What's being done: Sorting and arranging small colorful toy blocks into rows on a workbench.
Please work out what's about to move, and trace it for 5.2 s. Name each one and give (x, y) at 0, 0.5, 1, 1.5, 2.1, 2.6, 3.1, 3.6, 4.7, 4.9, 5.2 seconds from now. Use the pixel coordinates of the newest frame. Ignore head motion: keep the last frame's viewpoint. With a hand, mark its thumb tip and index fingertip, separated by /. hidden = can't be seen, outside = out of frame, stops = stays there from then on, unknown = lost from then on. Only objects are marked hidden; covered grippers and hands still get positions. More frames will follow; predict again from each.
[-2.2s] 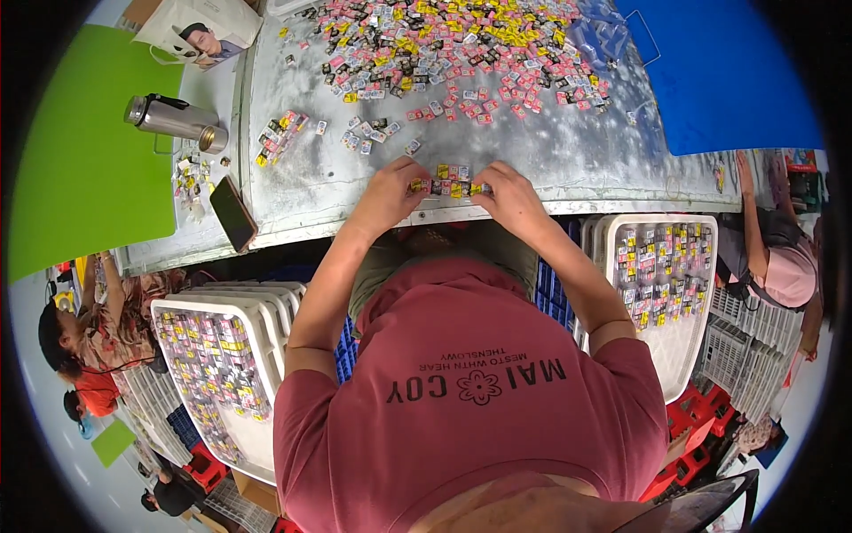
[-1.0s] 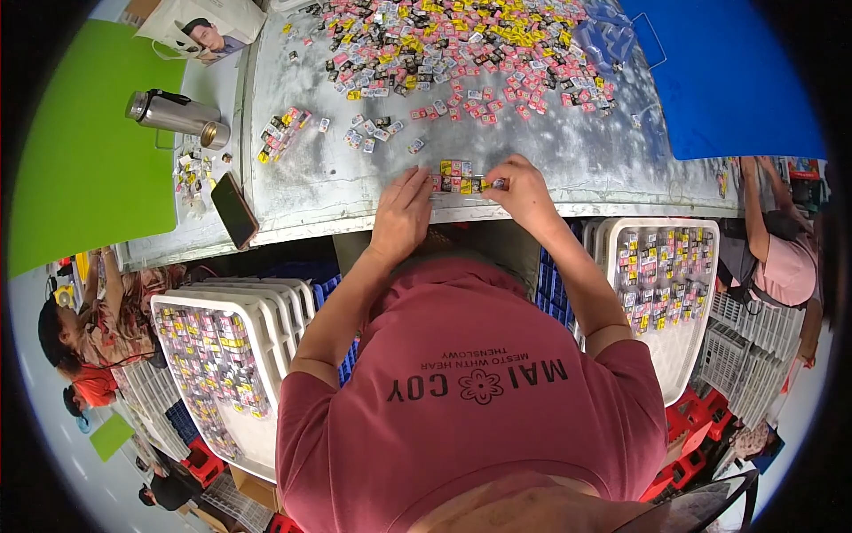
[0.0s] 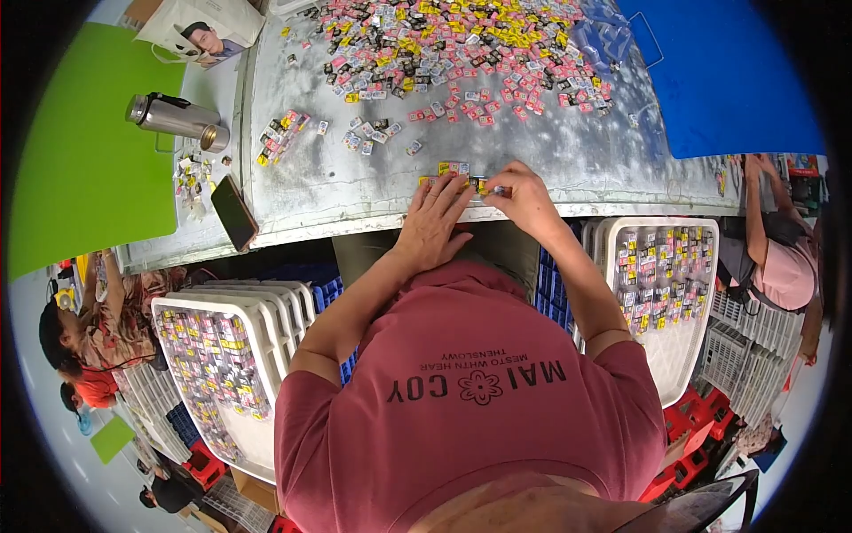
clear pack of colorful blocks: (461, 180) (457, 180) (459, 180) (478, 186) (435, 156) (293, 125) (309, 110) (205, 297) (226, 404) (223, 398) hidden
clear pack of colorful blocks: (282, 136) (282, 136) (282, 136) (282, 136) (282, 136) (282, 136) (288, 133) (189, 358) (226, 415) (224, 408) hidden
left hand: (465, 236)/(474, 188) (438, 220)/(435, 177) (430, 209)/(428, 171) (471, 207)/(477, 166) (430, 168)/(425, 127) (297, 139)/(277, 107) (312, 136)/(290, 96) (228, 315)/(174, 293) (244, 408)/(215, 413) (242, 409)/(210, 415) (209, 407)/(185, 411)
right hand: (488, 198)/(488, 186) (490, 199)/(484, 183) (502, 196)/(493, 175) (519, 176)/(522, 160) (518, 174)/(522, 161) (520, 174)/(524, 163) (531, 166)/(534, 156) (511, 137)/(514, 129) (517, 123)/(523, 115) (524, 128)/(529, 119) (513, 139)/(516, 131)

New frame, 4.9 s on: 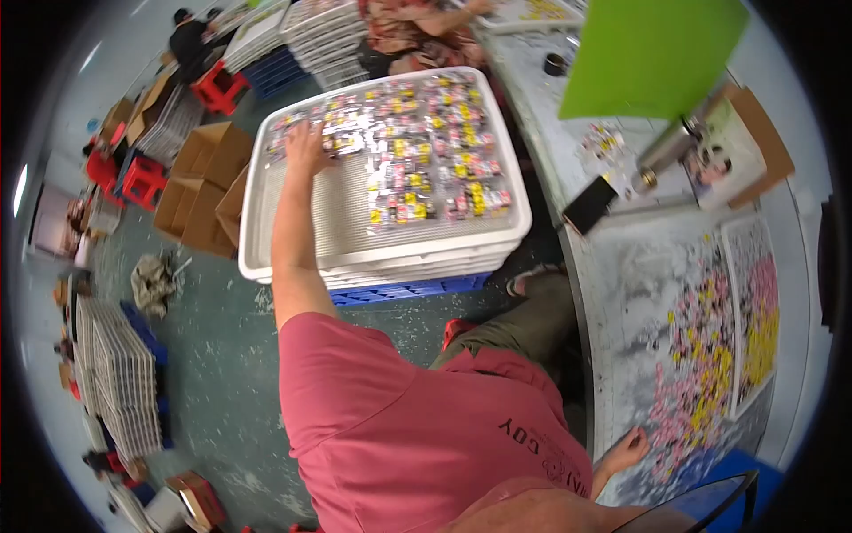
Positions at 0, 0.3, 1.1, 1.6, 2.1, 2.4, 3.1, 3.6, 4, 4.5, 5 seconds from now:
clear plastic block tray: hidden hidden hidden (631, 502) (639, 507) (635, 438) hidden hidden (611, 430) (620, 426) (622, 423)
left hand: (327, 165)/(318, 121) (344, 128)/(339, 93) (619, 332)/(646, 310) (625, 334)/(647, 320) (625, 322)/(643, 312) (623, 322)/(639, 312) (637, 338)/(647, 341) (638, 346)/(649, 345) (632, 387)/(643, 387) (615, 414)/(622, 417) (610, 411)/(616, 412)
right hand: (636, 427)/(641, 427) (630, 422)/(635, 422) (655, 471)/(660, 472) (624, 502)/(622, 506) (638, 507)/(634, 511) (629, 440)/(632, 440) (646, 357)/(649, 350) (639, 362)/(642, 357) (635, 404)/(644, 400) (612, 425)/(621, 426) (614, 427)/(619, 427)

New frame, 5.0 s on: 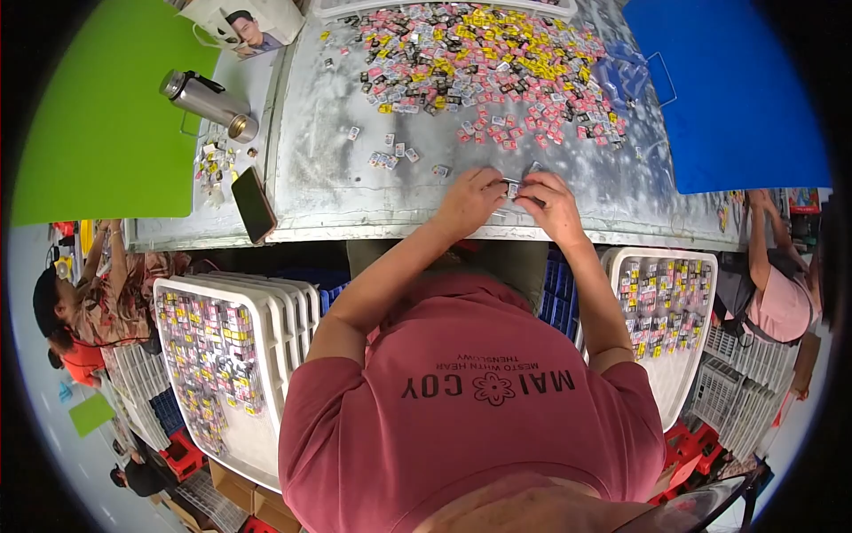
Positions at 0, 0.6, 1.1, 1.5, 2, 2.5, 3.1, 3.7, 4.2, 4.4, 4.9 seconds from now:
left hand: (499, 200)/(502, 193) (428, 178)/(433, 156) (430, 180)/(428, 160) (437, 181)/(427, 162) (445, 171)/(441, 151) (453, 164)/(451, 143) (402, 467)/(423, 469) (417, 101)/(419, 82) (422, 111)/(428, 96) (423, 123)/(427, 110) (438, 165)/(437, 145)
right hand: (521, 199)/(524, 191) (479, 144)/(469, 128) (477, 155)/(467, 137) (485, 147)/(469, 128) (471, 161)/(457, 145) (488, 155)/(479, 133) (447, 96)/(438, 84) (477, 153)/(468, 141) (439, 105)/(439, 99) (442, 107)/(442, 102) (496, 154)/(491, 147)

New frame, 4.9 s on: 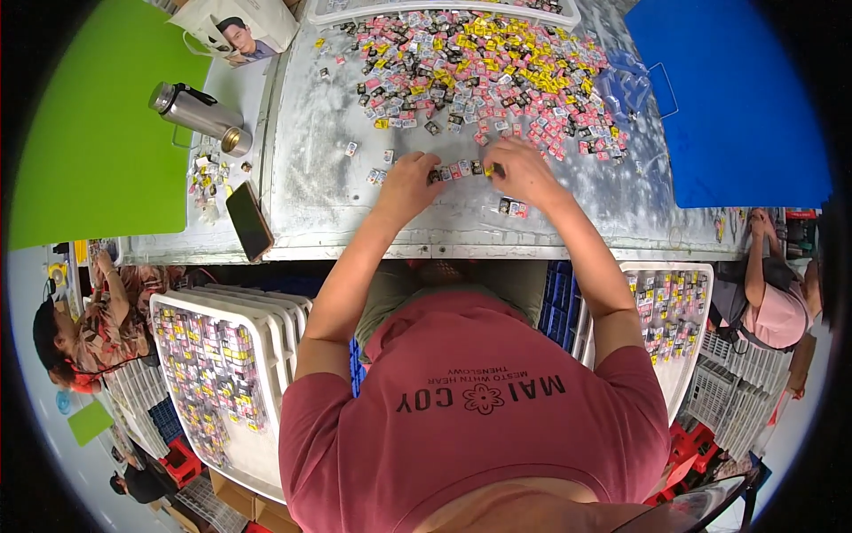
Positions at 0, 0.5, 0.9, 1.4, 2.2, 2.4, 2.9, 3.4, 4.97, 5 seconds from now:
row of small colorful blocks: (459, 171) (458, 170) (455, 171) (453, 171) (454, 170) (456, 169) (457, 171) (507, 218) (517, 215) (516, 215)
left hand: (436, 181)/(435, 161) (429, 132)/(428, 121) (418, 183)/(418, 170) (415, 201)/(410, 188) (425, 187)/(422, 168) (430, 187)/(429, 168) (439, 183)/(440, 165) (485, 220)/(491, 206) (489, 250)/(503, 211) (490, 248)/(504, 209)
right hand: (495, 170)/(490, 163) (483, 141)/(473, 135) (503, 177)/(492, 163) (498, 173)/(486, 154) (503, 166)/(492, 150) (488, 177)/(473, 155) (480, 177)/(469, 160) (529, 227)/(522, 208) (529, 240)/(527, 220) (534, 238)/(532, 218)

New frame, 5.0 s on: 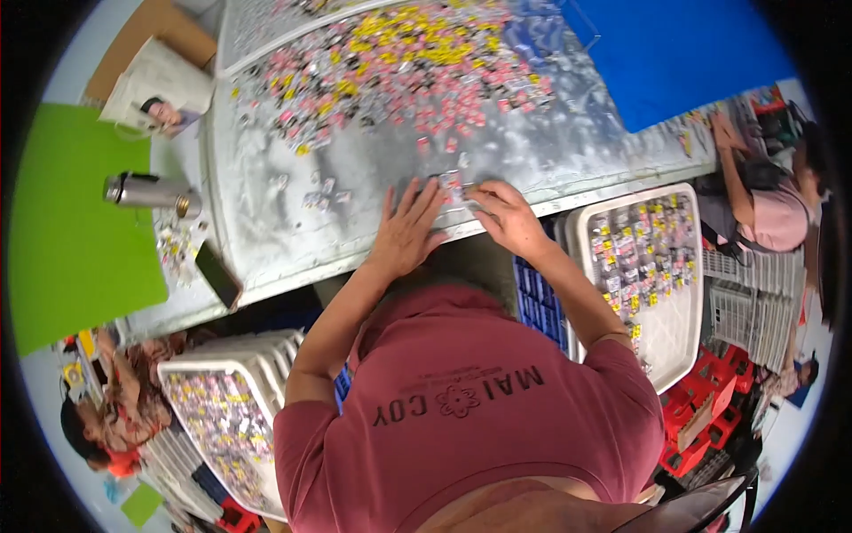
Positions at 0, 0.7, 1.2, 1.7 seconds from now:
clear plastic block tray: (454, 188) (451, 199) (419, 194) (238, 213)
row of small colorful blocks: (457, 195) (453, 203) (423, 195) (241, 213)
left hand: (440, 235)/(441, 192) (439, 215)/(439, 172) (411, 211)/(400, 175) (252, 217)/(228, 207)
right hand: (480, 212)/(472, 193) (589, 127)/(592, 128) stops

